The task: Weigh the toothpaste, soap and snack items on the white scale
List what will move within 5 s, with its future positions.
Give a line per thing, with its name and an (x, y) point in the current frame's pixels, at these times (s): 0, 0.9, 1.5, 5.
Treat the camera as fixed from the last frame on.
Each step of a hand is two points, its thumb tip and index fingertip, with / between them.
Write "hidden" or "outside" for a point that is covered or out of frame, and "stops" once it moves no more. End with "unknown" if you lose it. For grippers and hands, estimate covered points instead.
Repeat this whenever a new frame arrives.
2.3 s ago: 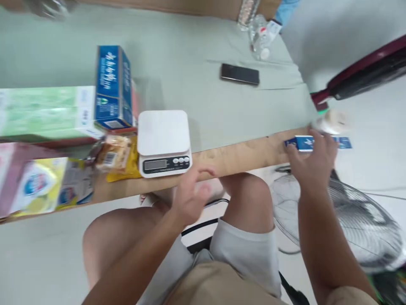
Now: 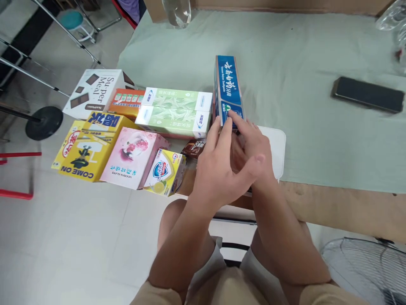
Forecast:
blue toothpaste box: (228, 90) (260, 130) (256, 126) outside
left hand: (260, 153)/(238, 118) (266, 173)/(256, 156) (264, 170)/(259, 138) outside
right hand: (229, 133)/(223, 113) (261, 185)/(266, 166) (298, 179)/(293, 164) unknown

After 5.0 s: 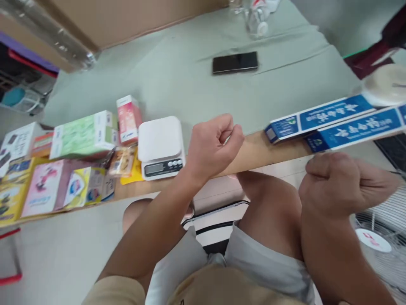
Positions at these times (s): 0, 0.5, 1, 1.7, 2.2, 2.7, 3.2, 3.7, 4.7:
brown cocoa snack packet: (106, 160) (106, 162) (107, 164) (99, 131) (119, 148) (155, 142) (188, 128) (178, 143) (178, 141)
clear-wrapped pastry snack: (122, 161) (122, 161) (122, 161) (122, 161) (122, 161) (122, 161) (122, 161) (119, 162) (155, 142)
left hand: (240, 125)/(217, 142) (70, 160)/(79, 180) (49, 172)/(72, 156) (78, 177)/(99, 175) (123, 160)/(129, 166) (161, 154)/(159, 143) (137, 154)/(132, 145) (123, 171)/(99, 143) (152, 155)/(154, 134)

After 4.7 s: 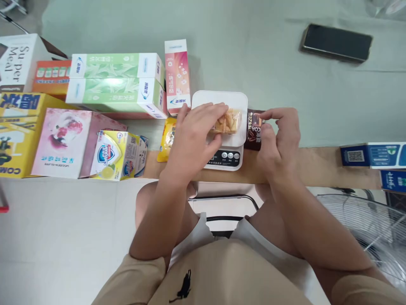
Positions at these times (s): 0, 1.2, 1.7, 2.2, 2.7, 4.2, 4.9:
clear-wrapped pastry snack: (225, 121) (261, 120) (262, 126) stops
yellow soap packet: (167, 140) (177, 133) (179, 135) (171, 138) (217, 117) (219, 131) (222, 128)
left hand: (213, 135)/(231, 111) (179, 129)/(181, 111) (181, 141)/(179, 114) (175, 144)/(164, 115) (222, 118)/(215, 111) unknown
right hand: (264, 126)/(258, 122) (266, 128)/(267, 121) (279, 122)/(281, 119) (276, 123)/(278, 121) (270, 125)/(270, 122) (243, 139)/(239, 131) (225, 141)/(221, 144)

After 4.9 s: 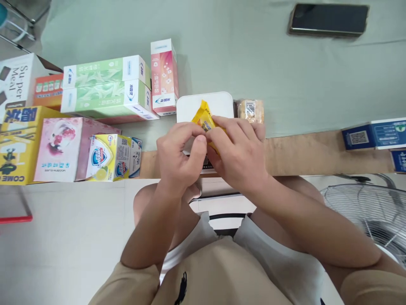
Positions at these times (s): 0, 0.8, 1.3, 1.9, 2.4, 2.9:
yellow soap packet: (204, 121) (270, 151) (260, 155) (257, 152) (254, 154) (254, 154)
left hand: (201, 133)/(209, 142) (187, 132)/(194, 145) (183, 131)/(193, 145) (190, 130)/(197, 145) (186, 126)/(182, 111) (168, 113)/(170, 116)
right hand: (211, 134)/(208, 138) (280, 160)/(299, 157) (271, 160)/(281, 161) (265, 150)/(269, 155) (257, 136)/(249, 120) (274, 124)/(268, 106)

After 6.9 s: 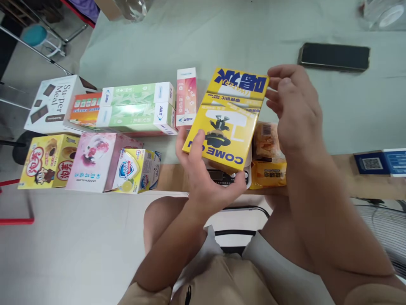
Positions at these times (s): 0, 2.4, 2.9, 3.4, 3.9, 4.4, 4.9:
yellow WATER carton: (228, 121) (276, 62) (379, 73) outside outside outside outside
left hand: (244, 178)/(204, 134) (378, 163)/outside outside outside outside outside (289, 124)/(287, 145)
right hand: (275, 87)/(263, 80) outside outside outside outside outside (388, 91)/(392, 89)

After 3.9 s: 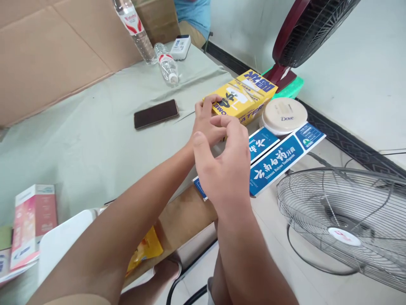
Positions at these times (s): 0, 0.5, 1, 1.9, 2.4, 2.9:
yellow WATER carton: (242, 99) (246, 107) stops
left hand: (232, 133)/(221, 101) (215, 125)/(207, 99) outside outside unknown
right hand: (200, 134)/(207, 125) (186, 140)/(193, 127) outside outside unknown

